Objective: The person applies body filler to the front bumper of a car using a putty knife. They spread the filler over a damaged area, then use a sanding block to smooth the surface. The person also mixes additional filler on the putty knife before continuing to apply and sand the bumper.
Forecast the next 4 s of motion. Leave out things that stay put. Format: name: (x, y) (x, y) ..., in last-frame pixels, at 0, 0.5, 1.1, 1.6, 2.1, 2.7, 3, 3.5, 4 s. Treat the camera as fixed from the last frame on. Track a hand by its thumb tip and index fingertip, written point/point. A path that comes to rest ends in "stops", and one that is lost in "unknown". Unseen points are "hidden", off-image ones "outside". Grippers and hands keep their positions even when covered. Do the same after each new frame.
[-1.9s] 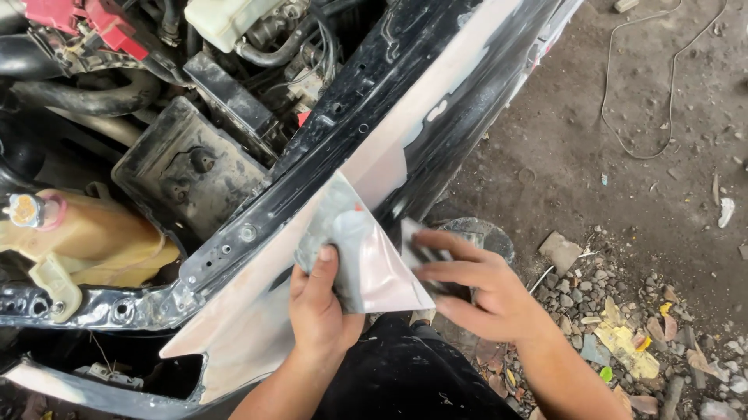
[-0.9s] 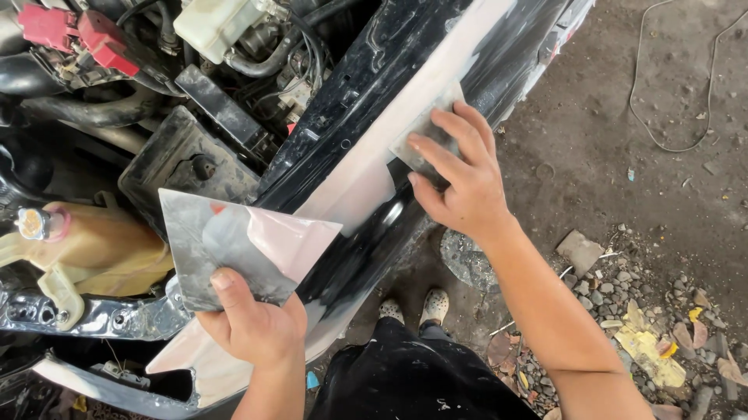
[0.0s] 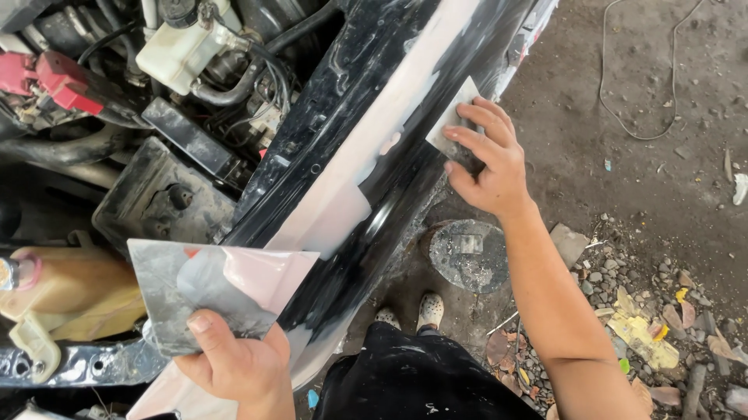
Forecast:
large metal mixing blade with pink filler: (213, 291) (310, 296) (375, 231) (245, 280) (330, 263) (335, 264) (340, 262) (338, 261) (342, 255)
small metal putty spreader: (462, 128) (497, 165) (432, 242) (448, 144) (440, 151) (437, 143) (451, 120) (448, 153) (436, 125)
left hand: (207, 314)/(184, 273) (272, 306)/(254, 276) (361, 252)/(358, 225) (228, 330)/(183, 281) (309, 290)/(293, 239) (317, 288)/(302, 241) (320, 284)/(306, 243) (317, 286)/(308, 250) (320, 283)/(316, 249)
right hand: (450, 163)/(449, 132) (508, 197)/(508, 160) (438, 291)/(428, 257) (434, 184)/(433, 152) (427, 186)/(427, 157) (424, 180)/(425, 147) (440, 164)/(441, 129) (438, 187)/(438, 160) (420, 174)/(420, 135)

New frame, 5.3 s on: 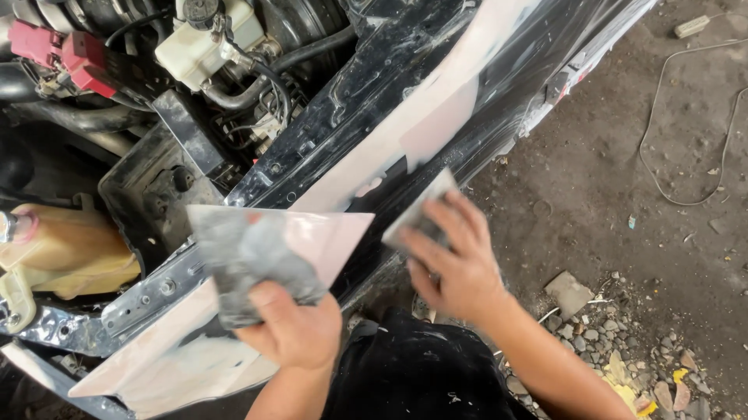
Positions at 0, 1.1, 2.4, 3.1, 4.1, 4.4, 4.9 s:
large metal mixing blade with pink filler: (271, 257) (397, 243) (406, 223) (366, 212) (491, 256) (517, 262) (488, 262)
small metal putty spreader: (423, 218) (455, 294) (469, 268) (456, 239) (638, 186) (660, 96) (632, 134)
left hand: (277, 286)/(248, 235) (364, 247)/(374, 233) (373, 222)/(385, 205) (346, 232)/(355, 209) (465, 250)/(472, 235) (490, 256)/(496, 243) (461, 248)/(466, 239)
right hand: (410, 266)/(397, 239) (469, 318)/(447, 289) (479, 281)/(465, 239) (447, 271)/(456, 229) (702, 195)/(657, 159) (660, 137)/(668, 85) (703, 146)/(670, 94)

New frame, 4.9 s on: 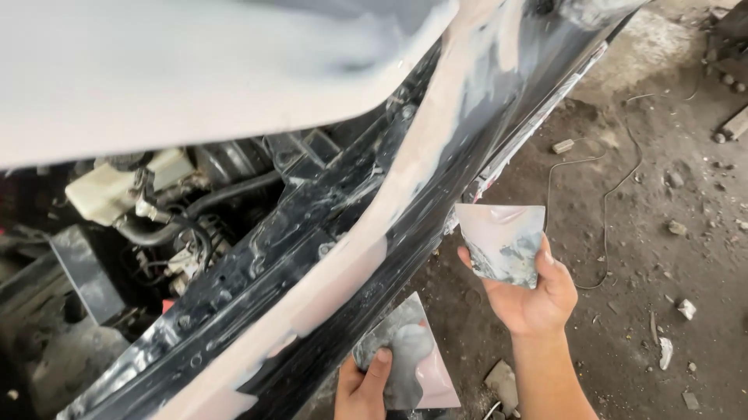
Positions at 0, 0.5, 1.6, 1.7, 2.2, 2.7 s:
large metal mixing blade with pink filler: (409, 358) (430, 293) (443, 239) (449, 215) (468, 132) (445, 154)
small metal putty spreader: (503, 243) (535, 161) (476, 67) (491, 56) (520, 104) (482, 50)
left hand: (382, 347)/(387, 335) (410, 286)/(410, 275) (425, 236)/(417, 236) (434, 214)/(428, 211) (445, 132)/(444, 125) (425, 155)/(419, 143)
right hand: (551, 254)/(522, 212) (579, 165)/(542, 143) (478, 93)/(470, 62) (492, 76)/(490, 47) (546, 116)/(525, 98) (474, 75)/(469, 51)

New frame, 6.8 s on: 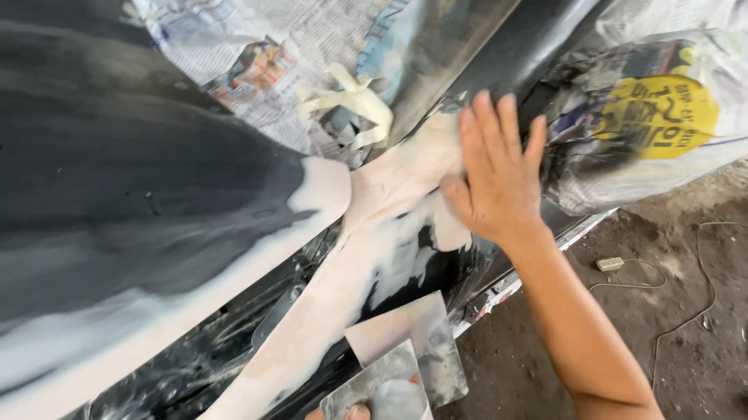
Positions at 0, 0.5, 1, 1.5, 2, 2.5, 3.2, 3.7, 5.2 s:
large metal mixing blade with pink filler: hidden hidden outside outside outside outside (292, 398) outside outside
small metal putty spreader: hidden hidden (412, 385) (445, 390) (503, 412) outside (449, 388) (352, 405) (294, 168)
right hand: (428, 221)/(440, 143) (406, 222)/(388, 143) (477, 265)/(437, 199) outside/(494, 381) outside/(507, 374) outside outside/(426, 406) outside (314, 185)/(303, 163)

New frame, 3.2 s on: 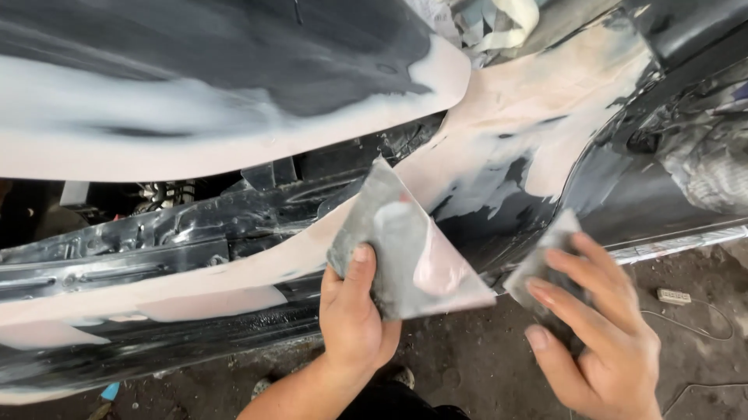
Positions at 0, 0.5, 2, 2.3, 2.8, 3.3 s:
large metal mixing blade with pink filler: (403, 249) (300, 283) (325, 280) (325, 279) (324, 271) (329, 267)
small metal putty spreader: (549, 280) (459, 265) (487, 39) (478, 74) (550, 43) (482, 121)
left hand: (374, 252)/(392, 234) (285, 313)/(282, 265) (293, 291)/(281, 255) (297, 288)/(288, 244) (293, 284)/(284, 249) (300, 281)/(292, 246)
right hand: (524, 328)/(522, 288) (441, 319)/(436, 282) (506, 58)/(489, 42) (506, 108)/(482, 88) (559, 87)/(534, 28) (507, 163)/(488, 106)

